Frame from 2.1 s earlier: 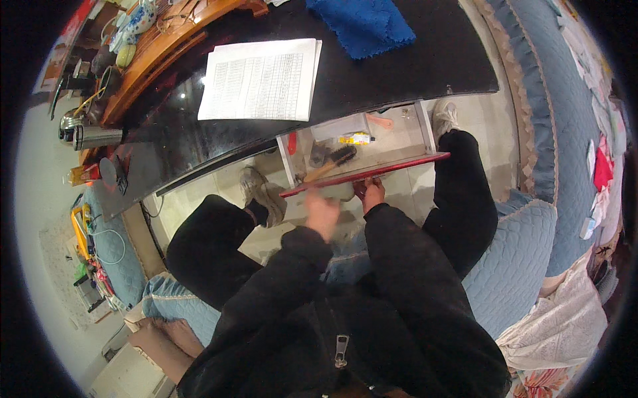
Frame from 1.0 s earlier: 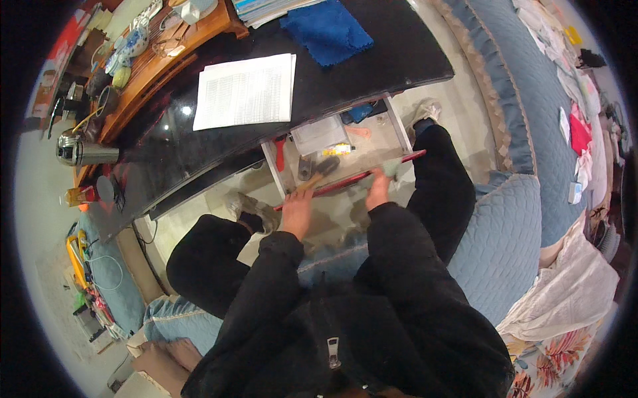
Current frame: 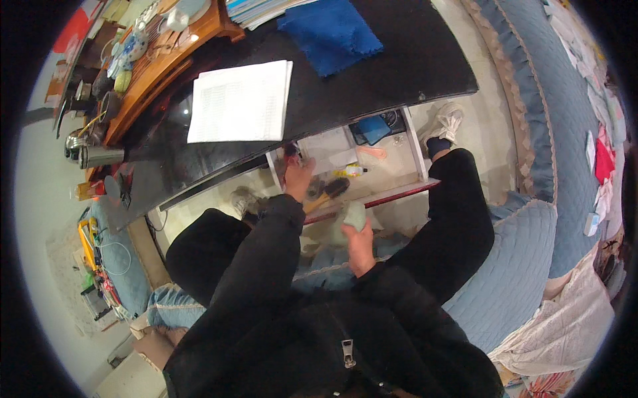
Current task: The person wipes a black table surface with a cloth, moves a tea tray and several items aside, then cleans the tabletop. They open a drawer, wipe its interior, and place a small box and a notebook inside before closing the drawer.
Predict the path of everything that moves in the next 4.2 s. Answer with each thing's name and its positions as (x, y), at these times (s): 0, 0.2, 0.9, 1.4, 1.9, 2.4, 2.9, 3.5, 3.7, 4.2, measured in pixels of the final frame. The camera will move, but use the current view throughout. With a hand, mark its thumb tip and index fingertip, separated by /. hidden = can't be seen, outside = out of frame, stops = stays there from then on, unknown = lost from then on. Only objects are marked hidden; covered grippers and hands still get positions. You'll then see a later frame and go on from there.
pale green cloth: (353, 216) (355, 213) (366, 213) (399, 170) (282, 318) (271, 275) (324, 155) (335, 167) (372, 180) (402, 188)
bundle of notebooks and handwritten papers: (327, 150) (328, 152) (314, 215) (305, 277) (229, 252) (251, 238) (271, 227) (284, 225) (311, 197) (334, 158)
left hand: (314, 158)/(303, 159) (313, 152)/(300, 147) (312, 220)/(312, 204) (296, 270)/(301, 243) (240, 242)/(261, 237) (261, 246)/(265, 229) (268, 248)/(263, 232) (279, 242)/(275, 228) (301, 215)/(300, 203) (303, 159)/(308, 143)
right hand: (343, 227)/(351, 215) (344, 224)/(351, 212) (352, 236)/(364, 211) (382, 181)/(385, 168) (291, 313)/(284, 295) (294, 271)/(282, 252) (325, 162)/(332, 146) (337, 160)/(340, 149) (372, 175)/(373, 167) (402, 183)/(407, 176)

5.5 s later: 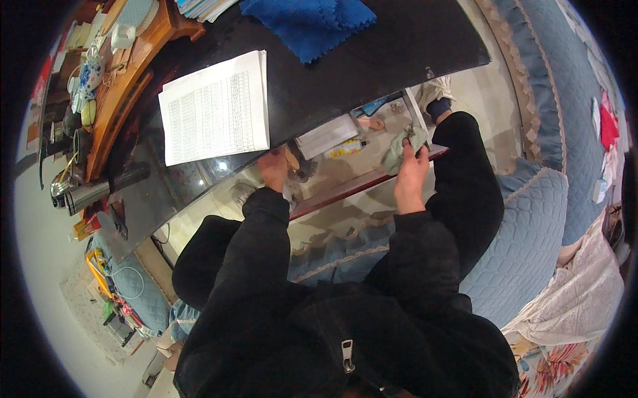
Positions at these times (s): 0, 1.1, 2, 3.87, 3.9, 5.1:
wooden-handled brush: (296, 162) (299, 162) (278, 170) hidden hidden hidden
yellow and white tube: (345, 149) (293, 145) (285, 153) stops
pink comb: (371, 122) (371, 122) (371, 122) hidden hidden (309, 164)
left hand: (280, 146)/(279, 148) (285, 147)/(282, 141) (295, 205)/(290, 204) (358, 150)/(360, 140) (353, 148)/(354, 138) (307, 196)/(310, 182)
right hand: (406, 141)/(409, 136) (397, 144)/(402, 138) (392, 143)/(399, 138) (400, 147)/(409, 142) (400, 147)/(409, 142) (402, 141)/(407, 137)

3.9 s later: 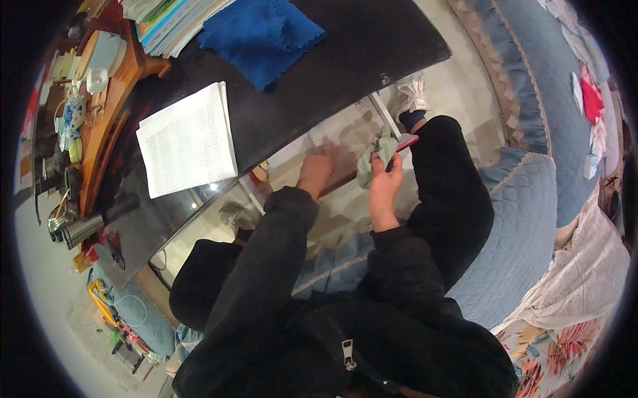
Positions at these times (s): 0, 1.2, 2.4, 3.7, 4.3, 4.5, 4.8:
pale green cloth: (376, 159) (377, 154) (359, 126) (284, 189) (364, 149) (379, 136) (375, 129)
pink comb: hidden (284, 180) (272, 169) stops
left hand: (331, 160)/(330, 150) (289, 213)/(289, 199) (278, 210)/(256, 198) (279, 213)/(264, 201) (279, 219)/(266, 203) (275, 220)/(263, 204) (272, 219)/(261, 205)
right hand: (375, 154)/(384, 147) (376, 148)/(382, 143) (359, 144)/(363, 136) (286, 207)/(287, 200) (360, 169)/(359, 167) (382, 143)/(383, 140) (380, 142)/(384, 137)

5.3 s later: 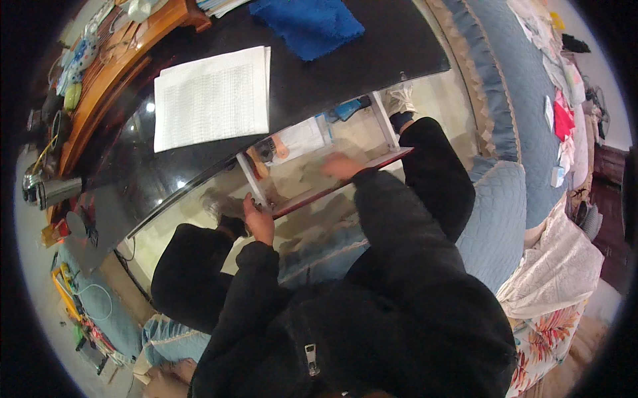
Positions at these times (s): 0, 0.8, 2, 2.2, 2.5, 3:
pale green cloth: (321, 173) (276, 195) (267, 175) (264, 199) (351, 132) (386, 105)
left hand: (260, 206)/(249, 193) (249, 207)/(267, 202) (266, 208)/(284, 195) (259, 210)/(279, 194) (255, 208)/(278, 198) (286, 193)/(307, 191)
right hand: (326, 171)/(328, 166) (294, 208)/(290, 203) (269, 191)/(267, 187) (275, 205)/(273, 201) (361, 135)/(361, 131) (382, 110)/(385, 97)

